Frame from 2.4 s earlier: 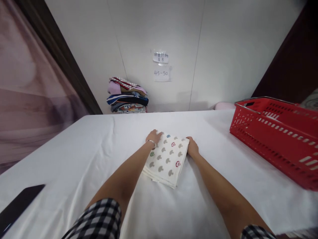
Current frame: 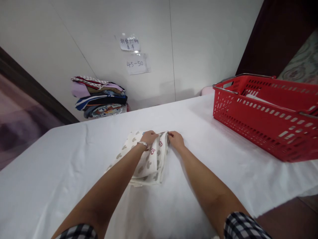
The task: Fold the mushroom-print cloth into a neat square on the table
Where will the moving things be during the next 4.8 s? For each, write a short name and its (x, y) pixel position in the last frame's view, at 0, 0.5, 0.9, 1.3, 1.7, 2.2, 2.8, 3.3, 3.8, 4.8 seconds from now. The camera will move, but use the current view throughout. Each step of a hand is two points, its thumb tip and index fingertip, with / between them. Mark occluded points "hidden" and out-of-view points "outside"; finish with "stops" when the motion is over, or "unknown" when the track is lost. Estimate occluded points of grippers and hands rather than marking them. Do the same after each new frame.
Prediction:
left hand: (157, 135)/(156, 138) (162, 140)/(161, 136) (159, 138)/(158, 138) (159, 138)/(159, 138) (159, 138)/(159, 138) (161, 142)/(160, 136) (159, 141)/(160, 137) (160, 141)/(160, 136) (159, 139)/(160, 136) (144, 130)/(142, 130)

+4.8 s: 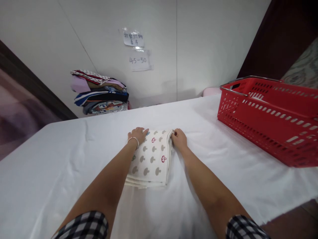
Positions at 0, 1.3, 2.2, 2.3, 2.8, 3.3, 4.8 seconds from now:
left hand: (148, 129)/(145, 129) (161, 153)/(164, 140) (162, 154)/(163, 150) (160, 154)/(162, 150) (162, 153)/(164, 150) (166, 149)/(165, 149) (163, 148)/(166, 143)

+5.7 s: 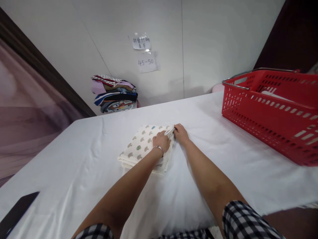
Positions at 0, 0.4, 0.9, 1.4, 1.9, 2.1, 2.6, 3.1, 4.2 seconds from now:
left hand: (170, 140)/(169, 141) (169, 141)/(169, 142) (168, 145)/(169, 141) (169, 144)/(170, 142) (169, 144)/(170, 142) (169, 144)/(170, 142) (164, 142)/(166, 137) (170, 141)/(169, 141) (169, 143)/(169, 142)

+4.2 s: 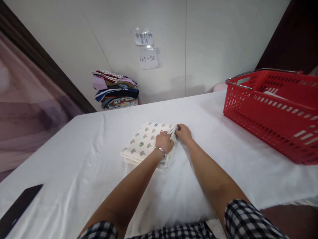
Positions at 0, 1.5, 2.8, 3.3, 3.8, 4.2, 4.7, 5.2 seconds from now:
mushroom-print cloth: (151, 143) (148, 144) (148, 147) (147, 148) (147, 148) (149, 147) (150, 151) (149, 150)
left hand: (171, 140)/(170, 139) (171, 165)/(168, 149) (124, 156)/(128, 150) (124, 159)/(130, 150) (125, 159)/(130, 160) (130, 163)/(133, 162) (141, 169)/(139, 162) (141, 168)/(141, 165)
right hand: (177, 130)/(176, 127) (168, 130)/(165, 125) (158, 165)/(155, 160) (158, 172)/(155, 164) (157, 171)/(154, 163) (168, 165)/(163, 161) (158, 168)/(155, 161) (156, 168)/(154, 161)

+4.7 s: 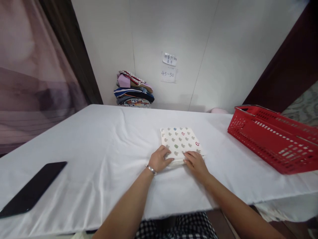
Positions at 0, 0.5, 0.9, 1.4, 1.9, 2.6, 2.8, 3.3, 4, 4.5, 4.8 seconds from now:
mushroom-print cloth: (180, 145) (180, 144) (181, 143) (180, 144) (180, 145) (180, 144) (179, 144) (182, 139) (184, 144) (186, 150) (175, 144)
left hand: (172, 159)/(170, 153) (172, 158)/(172, 156) (173, 159)/(174, 154) (174, 159)/(173, 159) (175, 161)/(173, 159) (175, 161)/(173, 160) (176, 162)/(173, 159) (173, 160)/(173, 160) (163, 151)/(164, 148) (160, 145)/(159, 142) (149, 141)/(149, 139)
right hand: (186, 160)/(183, 154) (185, 160)/(183, 154) (194, 159)/(191, 154) (195, 159)/(191, 156) (194, 162)/(191, 159) (187, 166)/(185, 159) (188, 164)/(185, 160) (191, 156)/(186, 149) (194, 167)/(187, 160) (198, 176)/(191, 169) (188, 167)/(180, 163)

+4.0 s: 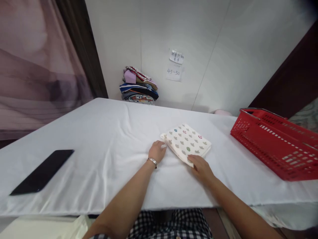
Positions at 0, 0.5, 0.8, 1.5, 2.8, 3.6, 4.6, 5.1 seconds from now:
mushroom-print cloth: (186, 143) (188, 148) (177, 142) (176, 142) (177, 141) (173, 141) (172, 141) (169, 139)
left hand: (165, 148)/(166, 144) (162, 142)/(161, 139) (151, 137)/(151, 135) (149, 140)/(152, 137) (161, 153)/(168, 144) (162, 154)/(162, 150) (170, 153)/(170, 153) (163, 151)/(165, 147)
right hand: (194, 165)/(188, 158) (198, 174)/(191, 167) (189, 165)/(181, 160) (185, 163)/(180, 158) (184, 163)/(178, 156) (197, 149)/(194, 145) (194, 154)/(188, 151) (188, 159)/(183, 154)

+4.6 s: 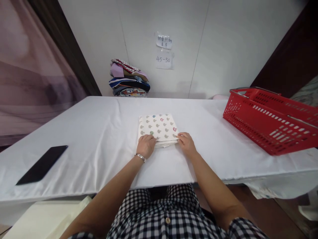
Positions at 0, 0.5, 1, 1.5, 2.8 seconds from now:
mushroom-print cloth: (158, 129) (154, 128) (152, 127) (147, 126) (152, 126)
left hand: (156, 141)/(157, 141) (150, 139)/(152, 136) (157, 143)/(163, 135) (129, 140)/(137, 134) (150, 142)/(149, 139)
right hand: (180, 139)/(175, 137) (174, 145)/(169, 140) (176, 141)/(172, 141) (176, 141)/(173, 140) (178, 128)/(175, 123)

